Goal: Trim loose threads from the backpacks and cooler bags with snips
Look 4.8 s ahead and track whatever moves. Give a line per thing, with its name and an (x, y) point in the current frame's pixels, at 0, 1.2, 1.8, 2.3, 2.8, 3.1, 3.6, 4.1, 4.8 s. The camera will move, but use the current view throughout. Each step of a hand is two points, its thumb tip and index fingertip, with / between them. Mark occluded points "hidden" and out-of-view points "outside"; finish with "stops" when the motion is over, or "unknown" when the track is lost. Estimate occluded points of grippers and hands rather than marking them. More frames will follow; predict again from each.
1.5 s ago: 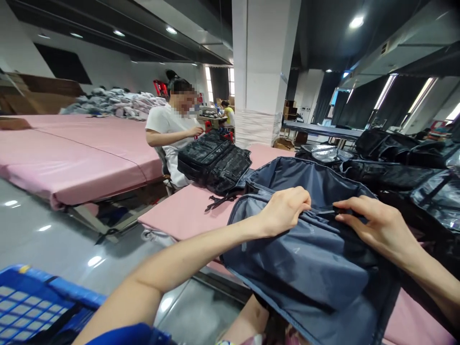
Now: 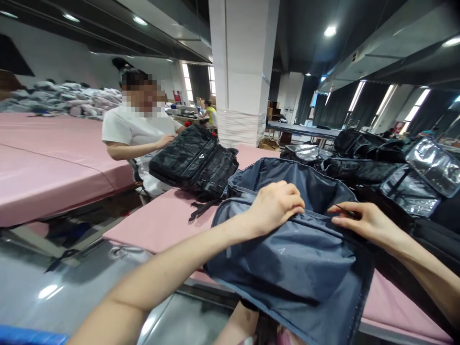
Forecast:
black camouflage backpack: (291, 235) (298, 245) (298, 245) (296, 244) (296, 242) (295, 240) (298, 241) (293, 238) (288, 239)
small black thread snips: (345, 212) (347, 212) (328, 213) (321, 215) (315, 213) (376, 216) (357, 229) (343, 225) (333, 215)
left hand: (301, 209)/(297, 210) (303, 214)/(299, 218) (300, 211)/(304, 215) (300, 210)/(304, 214) (298, 202)/(300, 206) (282, 195)/(286, 186) (258, 197)/(258, 195) (274, 202)/(273, 204) (272, 201)/(270, 205)
right hand: (331, 216)/(331, 212) (332, 218)/(336, 226) (326, 216)/(321, 211) (321, 214)/(317, 214) (324, 208)/(319, 210) (358, 214)/(352, 206) (353, 228)/(345, 227) (333, 226)/(331, 207) (327, 215)/(330, 201)

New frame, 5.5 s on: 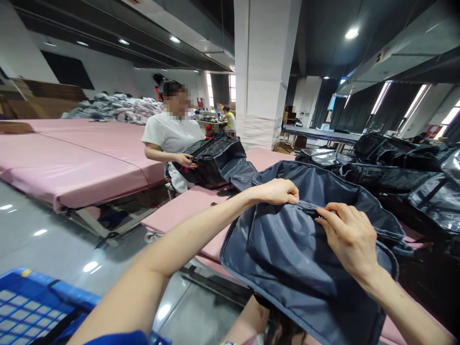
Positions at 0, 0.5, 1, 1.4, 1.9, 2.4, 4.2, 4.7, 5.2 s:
black camouflage backpack: (310, 238) (311, 237) (311, 236) (321, 241) (329, 241) (327, 239) (325, 244) (319, 228) (320, 216)
small black thread snips: (313, 213) (310, 211) (313, 210) (349, 237) (336, 228) (331, 227) hidden outside (417, 174)
left hand: (294, 202)/(292, 206) (294, 202)/(292, 207) (294, 204)/(293, 207) (298, 222)/(295, 225) (295, 225)/(300, 224) (295, 226)/(299, 224) (254, 239)/(256, 245) (276, 146)/(275, 143) (274, 143)/(273, 146)
right hand: (323, 216)/(319, 211) (319, 215)/(316, 210) (320, 211)/(316, 209) (358, 241)/(351, 232) (340, 229)/(336, 229) (340, 229)/(335, 228) unknown

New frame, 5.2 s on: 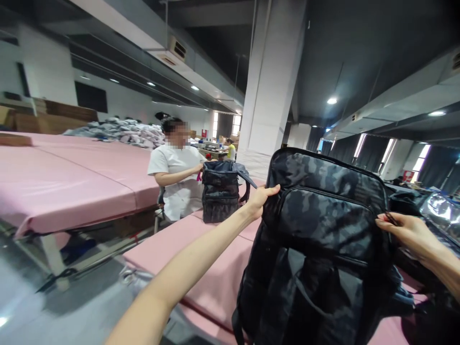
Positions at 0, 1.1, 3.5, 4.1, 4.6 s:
black camouflage backpack: (320, 254) (329, 268) (308, 286) (306, 283) (312, 281)
small black thread snips: (390, 219) (303, 299) (433, 279) (423, 306) (420, 305)
left hand: (282, 187)/(280, 189) (281, 194)/(284, 198) (291, 216)/(285, 224) (353, 260)/(350, 262) (351, 251)/(350, 253)
right hand: (375, 219)/(377, 222) (328, 288)/(312, 292) (431, 282)/(427, 280) (413, 306)/(416, 296) (409, 303)/(411, 291)

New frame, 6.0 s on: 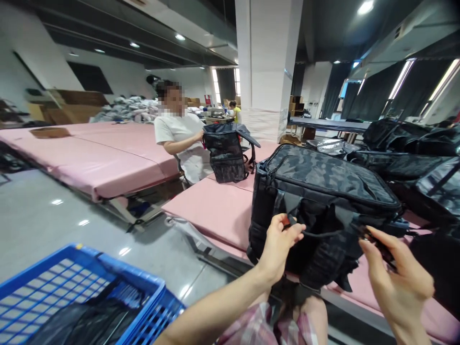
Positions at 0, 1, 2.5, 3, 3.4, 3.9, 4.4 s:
black camouflage backpack: (320, 216) (314, 212) (323, 221) (318, 220) (309, 230) (306, 231) (308, 241)
small black thread snips: (375, 243) hidden hidden (389, 205) (346, 211) (354, 286) (326, 273)
left hand: (298, 226)/(292, 223) (323, 241)/(330, 242) (253, 224)/(248, 212) (268, 191)/(263, 186) (282, 197)/(272, 193) (274, 248)/(277, 246) (282, 255)/(277, 259)

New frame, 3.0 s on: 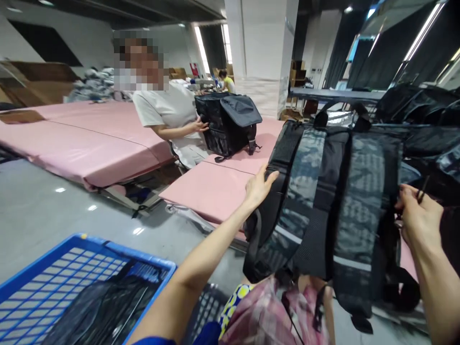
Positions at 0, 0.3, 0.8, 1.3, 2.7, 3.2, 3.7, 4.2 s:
black camouflage backpack: (332, 206) (319, 214) (321, 219) (325, 232) (322, 224) (320, 220) (325, 223) (327, 222)
small black thread snips: (422, 189) (360, 193) (382, 281) (348, 267) (278, 234) (331, 230) (320, 233) (439, 288)
left hand: (276, 176)/(269, 170) (289, 181)/(278, 176) (287, 240)/(289, 237) (296, 248)/(291, 251) (290, 258)/(289, 256) (304, 228)/(306, 220) (310, 230)/(308, 224) (269, 228)/(271, 220)
right hand: (396, 194)/(392, 191) (358, 193)/(358, 195) (356, 262)/(352, 259) (327, 254)/(330, 269) (284, 231)/(276, 221) (310, 228)/(309, 226) (320, 239)/(320, 234) (420, 283)/(430, 274)

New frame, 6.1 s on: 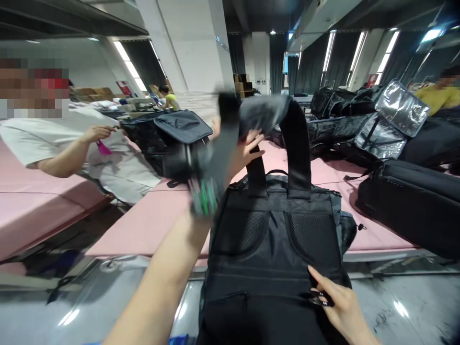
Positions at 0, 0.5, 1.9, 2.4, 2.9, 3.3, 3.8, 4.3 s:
black camouflage backpack: (277, 264) (274, 261) (278, 264) (277, 260) (276, 257) (272, 257) (274, 251) (273, 256)
small black thread snips: (320, 297) (336, 218) (291, 219) (285, 219) (265, 205) (268, 203) (266, 203) (296, 204)
left hand: (243, 131)/(255, 142) (241, 186)/(238, 194) (238, 185)/(238, 193) (237, 185)/(238, 194) (236, 185)/(238, 194) (235, 185)/(237, 194) (234, 185)/(237, 193) (254, 212)/(255, 208)
right hand: (323, 291)/(307, 269) (330, 225)/(336, 212) (297, 221)/(295, 216) (294, 221)/(291, 217) (268, 205)/(269, 204) (272, 207)/(273, 204) (268, 205)/(269, 203) (297, 204)/(297, 198)

